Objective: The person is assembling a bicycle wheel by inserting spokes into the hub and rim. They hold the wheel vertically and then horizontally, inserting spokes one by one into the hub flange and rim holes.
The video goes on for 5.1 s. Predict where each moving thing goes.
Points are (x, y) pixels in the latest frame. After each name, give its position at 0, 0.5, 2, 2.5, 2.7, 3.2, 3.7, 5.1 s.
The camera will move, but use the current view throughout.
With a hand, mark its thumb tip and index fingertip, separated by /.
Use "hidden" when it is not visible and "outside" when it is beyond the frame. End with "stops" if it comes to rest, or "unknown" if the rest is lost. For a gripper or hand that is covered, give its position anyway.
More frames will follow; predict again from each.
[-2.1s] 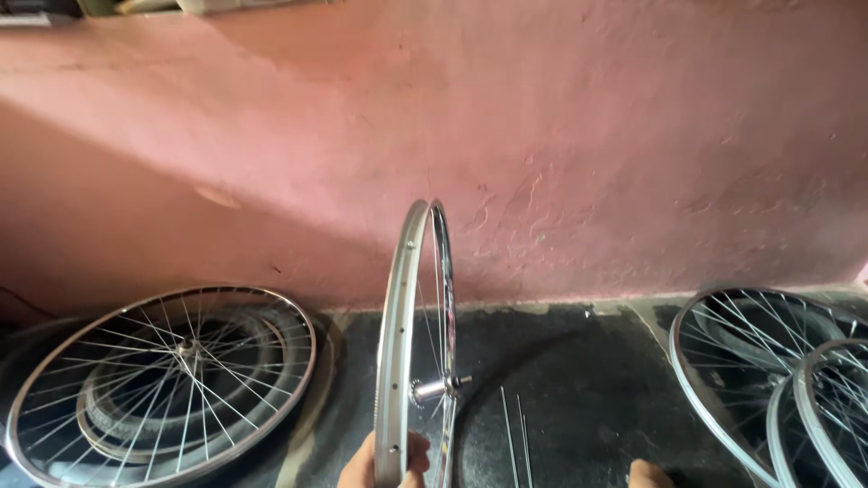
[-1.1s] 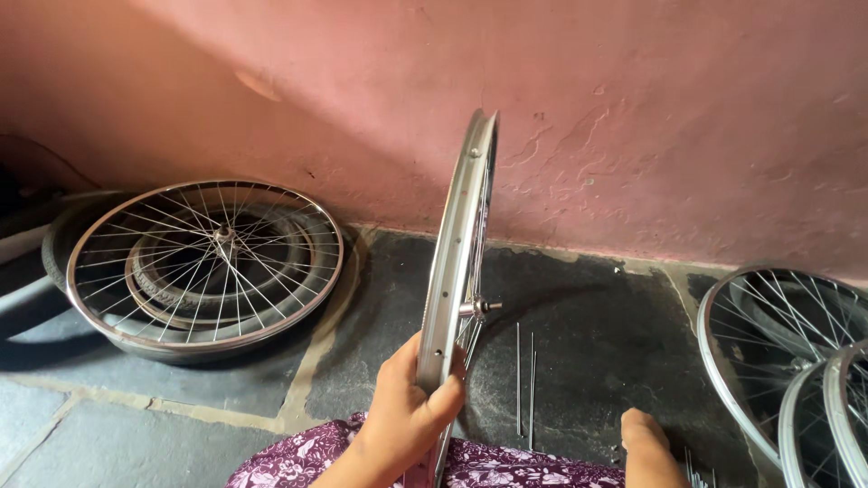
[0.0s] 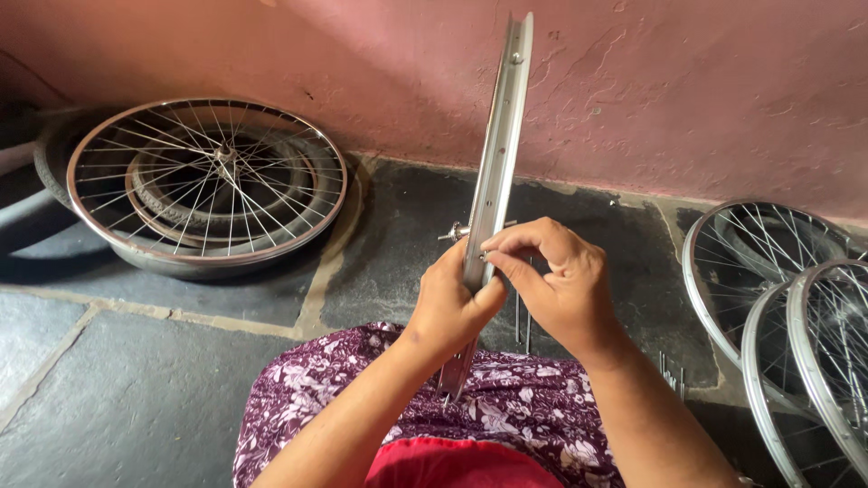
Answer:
partly laced silver bicycle wheel: (486, 224) (479, 243) (501, 212) (513, 208) (518, 207) (524, 205) (542, 199) (537, 148)
small metal spoke nipple: (484, 256) (472, 290) (495, 290) (504, 294) (517, 296) (518, 289) (456, 225) hidden
left hand: (499, 276)/(493, 246) (501, 313)/(493, 274) (515, 305)/(505, 286) (533, 311)/(522, 286) (532, 312)/(525, 290) (541, 308)/(532, 282) (490, 251)/(499, 228) (553, 169)/(548, 163)
right hand: (496, 256)/(505, 245) (488, 293)/(495, 283) (494, 308)/(507, 270) (503, 299)/(516, 286) (508, 319)/(529, 281) (526, 302)/(535, 291) (465, 445)/(471, 430) (521, 257)/(521, 235)

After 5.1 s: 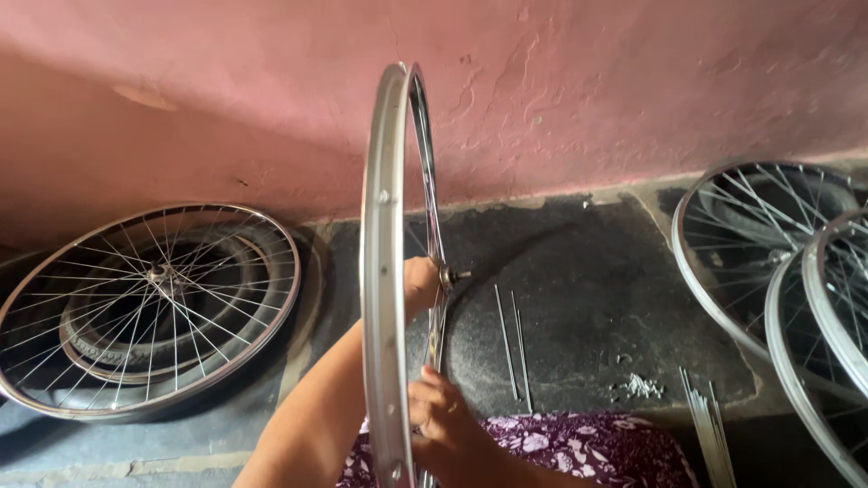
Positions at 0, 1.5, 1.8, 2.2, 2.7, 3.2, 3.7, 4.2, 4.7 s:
partly laced silver bicycle wheel: (410, 278) (397, 294) (402, 275) (398, 261) (381, 243) (395, 259) (395, 301) (407, 319) (391, 318)
bundle of steel spokes: (709, 431) (709, 431) (709, 431) (709, 431) (709, 431) (709, 431) (744, 482) (726, 448) (701, 443)
left hand: (449, 282)/(443, 273) (411, 315)/(405, 305) (411, 286)/(406, 281) (413, 268)/(409, 266) (406, 249)/(403, 249) (417, 263)/(412, 265) (421, 305)/(414, 312) (428, 317)/(421, 326) (412, 319)/(413, 322)
right hand: (397, 475)/(389, 443) outside outside (420, 426)/(419, 423) (433, 343)/(430, 342) (495, 353)/(482, 341) outside (731, 451)/(736, 454) (716, 450)/(724, 457)

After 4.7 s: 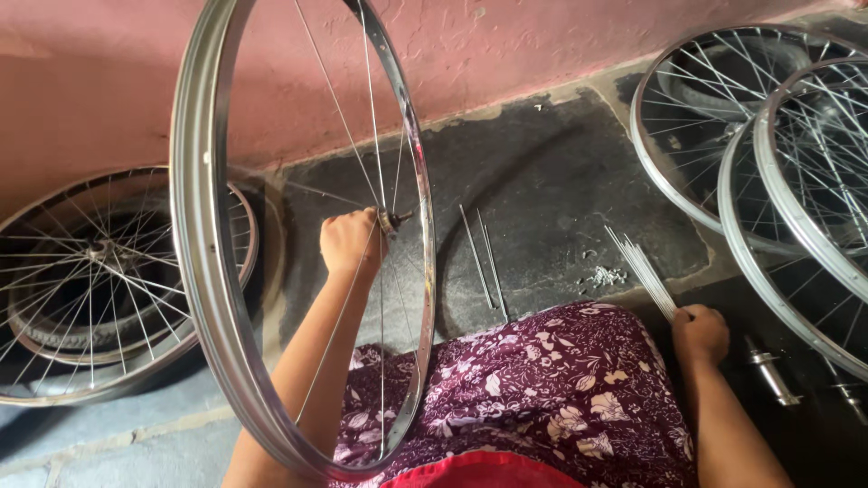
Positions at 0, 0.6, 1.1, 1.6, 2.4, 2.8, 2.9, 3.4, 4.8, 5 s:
partly laced silver bicycle wheel: (353, 224) (342, 221) (353, 195) (350, 208) (346, 208) (376, 187) (385, 183) (397, 175) (379, 173) (387, 176)
single steel spoke: (494, 268) (494, 268) (468, 220) (474, 233) (443, 259) (423, 239) (428, 231) (438, 216) hidden hidden
left hand: (374, 222)/(376, 225) (368, 214)/(362, 220) (375, 198)/(369, 201) (370, 206)/(367, 207) (373, 204)/(365, 208) (394, 188)/(389, 193) (396, 186)/(395, 190) (411, 177)/(407, 180) (355, 248)/(351, 243) (276, 250)/(275, 251)
right hand: (670, 294)/(678, 299) (467, 256)/(468, 245) (473, 241)/(470, 242) (467, 254)/(471, 257) (407, 261)/(411, 260) (412, 194)/(415, 168) (419, 185)/(417, 160) (428, 174)/(418, 148) (413, 174)/(403, 154) (419, 177)/(409, 156)

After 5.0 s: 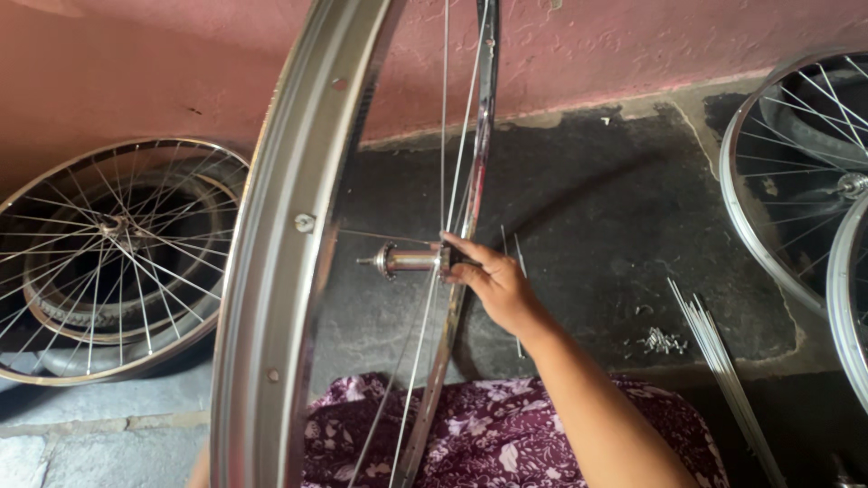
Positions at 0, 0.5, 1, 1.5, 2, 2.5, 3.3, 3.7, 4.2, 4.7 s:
partly laced silver bicycle wheel: (410, 259) (431, 279) (436, 275) (427, 276) (424, 277) (423, 276) (422, 279) (421, 277) (419, 275) (414, 277)
left hand: (254, 323)/(254, 320) (219, 368)/(230, 352) (250, 344)/(265, 340) (252, 341)/(261, 338) (254, 337)/(260, 335) (255, 335)/(262, 334) (254, 334)/(260, 333) (261, 324)/(267, 323) (267, 319)/(270, 318) (282, 309)/(288, 306)
right hand: (455, 267)/(445, 234) (477, 285)/(468, 251) (479, 285)/(470, 247) (472, 285)/(461, 250) (468, 286)/(458, 250) (465, 289)/(455, 251) (466, 290)/(457, 252) (465, 287)/(455, 250) (461, 288)/(454, 248) (458, 292)/(448, 252)

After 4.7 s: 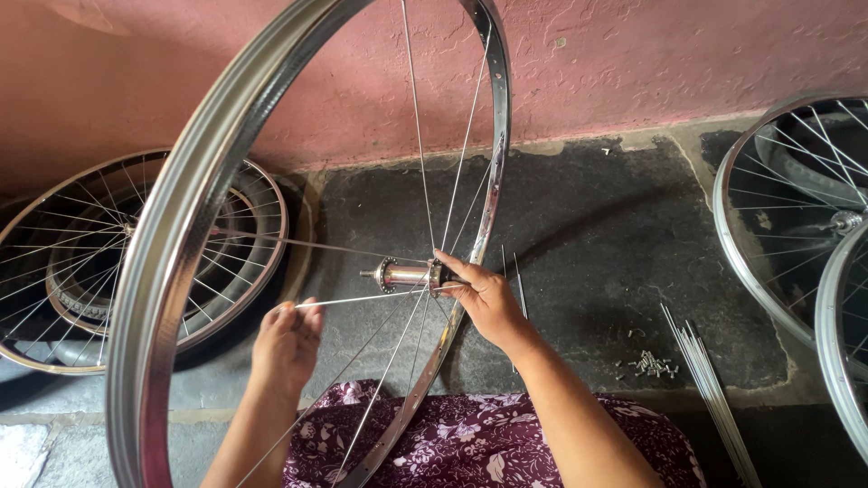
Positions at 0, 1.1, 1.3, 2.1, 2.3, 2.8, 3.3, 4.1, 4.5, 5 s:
partly laced silver bicycle wheel: (407, 274) (413, 298) (408, 321) (274, 415) (248, 423) (213, 411) (193, 445) outside outside outside
single steel spoke: (358, 300) (539, 341) (566, 322) (478, 460) outside outside (127, 438) (123, 421) outside outside
left hand: (287, 301)/(293, 298) (427, 309)/(435, 284) (418, 332)/(430, 304) (302, 437)/(313, 401) (279, 449)/(289, 411) (255, 443)/(256, 422) (227, 468)/(235, 449) unknown
right hand: (445, 289)/(438, 253) (462, 325)/(476, 293) (485, 331)/(485, 325) (364, 456)/(364, 443) outside outside (141, 471)/(186, 479) (142, 469)/(130, 472) outside outside

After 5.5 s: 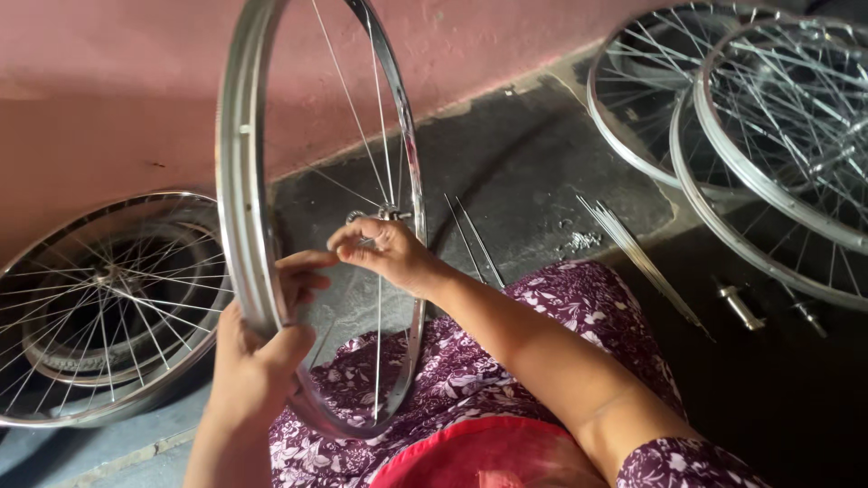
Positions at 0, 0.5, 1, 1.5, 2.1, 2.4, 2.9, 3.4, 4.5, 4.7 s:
partly laced silver bicycle wheel: (366, 221) (401, 150) (413, 116) (412, 126) (423, 109) (428, 111) (429, 114) (426, 108) (385, 192) (387, 197)
single steel spoke: (325, 258) (359, 189) (379, 153) (378, 168) (401, 146) (407, 148) (410, 154) hidden hidden hidden
left hand: (302, 337)/(319, 267) (337, 258)/(324, 228) (355, 212)/(342, 192) (357, 233)/(343, 204) (387, 206)/(369, 195) (395, 206)/(374, 200) (400, 212)/(384, 200) (396, 196)/(389, 160) (410, 221)/(423, 219) (414, 221)/(423, 233)
right hand: (344, 257)/(337, 247) (554, 174)/(553, 171) (563, 162)/(563, 165) (504, 143)/(504, 130) (442, 187)/(424, 159) (445, 185)/(427, 154) (444, 191)/(427, 154) (449, 177)/(445, 164) (448, 349)/(449, 342) (452, 363)/(453, 353)

